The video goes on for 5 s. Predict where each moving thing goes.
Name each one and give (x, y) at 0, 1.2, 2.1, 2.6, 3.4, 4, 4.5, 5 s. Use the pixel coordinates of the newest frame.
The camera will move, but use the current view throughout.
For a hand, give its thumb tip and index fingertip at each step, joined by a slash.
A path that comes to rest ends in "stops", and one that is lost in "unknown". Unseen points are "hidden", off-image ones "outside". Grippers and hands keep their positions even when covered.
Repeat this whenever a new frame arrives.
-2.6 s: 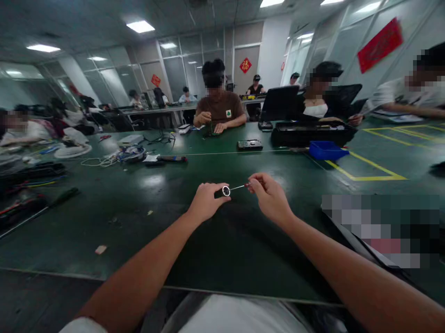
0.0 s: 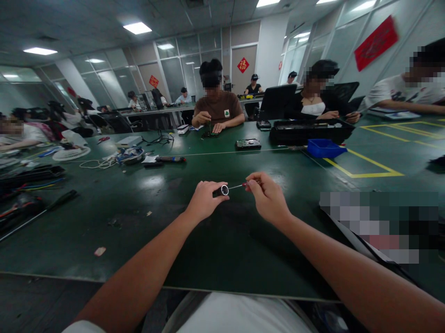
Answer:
right hand: (249, 179)/(246, 180) (254, 172)/(253, 178) (250, 173)/(248, 179) (249, 177)/(247, 179) (251, 177)/(249, 171) (251, 175)/(250, 175) (256, 171)/(253, 177) (248, 179)/(246, 181)

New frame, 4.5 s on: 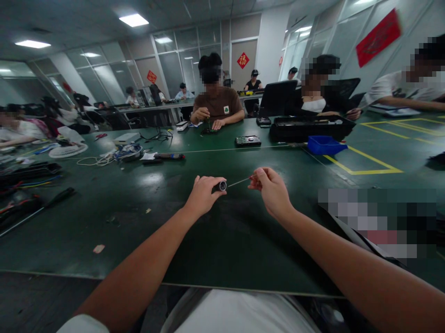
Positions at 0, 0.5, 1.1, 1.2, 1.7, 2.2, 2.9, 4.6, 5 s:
black cylinder with silver rim: (219, 187) (220, 190) (210, 178) (210, 184) (207, 188) (202, 192) hidden hidden (41, 205)
left hand: (225, 192)/(226, 182) (225, 195)/(228, 185) (217, 177)/(217, 174) (218, 176)/(217, 177) (235, 204)/(235, 199) (213, 196)/(214, 196) unknown
right hand: (255, 168)/(253, 173) (248, 176)/(246, 178) (255, 172)/(252, 175) (255, 171)/(252, 174) (256, 170)/(253, 174) (253, 172)/(250, 176) (252, 174)/(247, 177) stops

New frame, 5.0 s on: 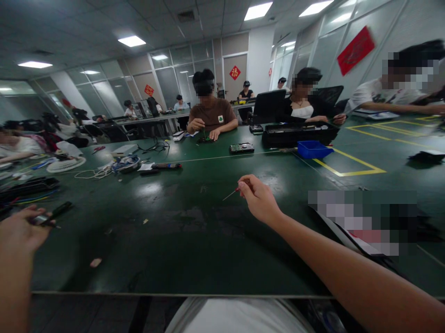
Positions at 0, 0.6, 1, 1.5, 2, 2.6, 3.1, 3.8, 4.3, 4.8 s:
black cylinder with silver rim: (40, 220) (207, 196) (220, 196) stops
small red-handled screwdriver: (237, 190) (248, 187) (245, 185) (239, 186) (237, 189) (233, 195) (233, 192) (233, 192) (238, 189) (242, 186)
left hand: (63, 211)/(55, 204) (216, 204)/(216, 192) (227, 202)/(228, 190) (225, 201)/(225, 190) (224, 201)/(225, 189) (223, 198)/(221, 188) (222, 198)/(221, 187) (222, 198)/(221, 187) (224, 201)/(224, 190) (224, 200)/(225, 187)
right hand: (240, 182)/(238, 185) (254, 170)/(252, 181) (251, 173)/(248, 178) (245, 178)/(243, 180) (240, 183)/(241, 186) (231, 197)/(240, 203) (235, 188)/(243, 196) (234, 189)/(245, 198) (243, 182)/(240, 188) (249, 174)/(246, 181)

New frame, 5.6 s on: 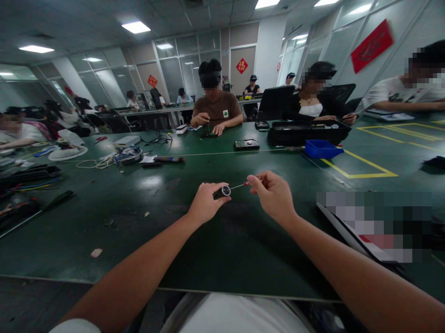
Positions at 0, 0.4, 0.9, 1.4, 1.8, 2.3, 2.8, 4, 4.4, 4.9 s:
black cylinder with silver rim: (222, 192) (222, 192) (221, 191) (223, 193) (222, 192) (222, 193) (224, 194) (220, 195) (214, 192) (206, 188)
left hand: (229, 197)/(229, 186) (229, 198)/(229, 186) (229, 197)/(229, 185) (231, 198)/(231, 186) (228, 197)/(229, 184) (230, 199)/(229, 186) (230, 201)/(230, 188) (226, 198)/(229, 195) (229, 206)/(230, 205) (220, 187)/(221, 191)
right hand: (249, 176)/(250, 184) (251, 176)/(247, 183) (252, 175)/(250, 174) (258, 169)/(256, 176) (250, 176)/(248, 179) (253, 176)/(250, 180) (256, 175)/(253, 179) (260, 173)/(256, 177) (257, 174)/(254, 179) (255, 174)/(252, 180)

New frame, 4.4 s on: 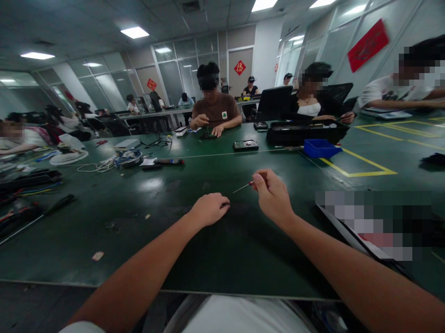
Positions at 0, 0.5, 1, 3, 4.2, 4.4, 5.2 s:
black cylinder with silver rim: (214, 193) (206, 190) (171, 190) hidden (222, 194) stops
left hand: (229, 207)/(231, 206) (220, 189)/(221, 192) (175, 179)/(178, 182) unknown
right hand: (256, 175)/(253, 179) (255, 175)/(251, 180) (254, 175)/(251, 180) (252, 176)/(248, 181) (252, 176)/(250, 180) (247, 178)/(247, 184) (250, 179)/(245, 181)

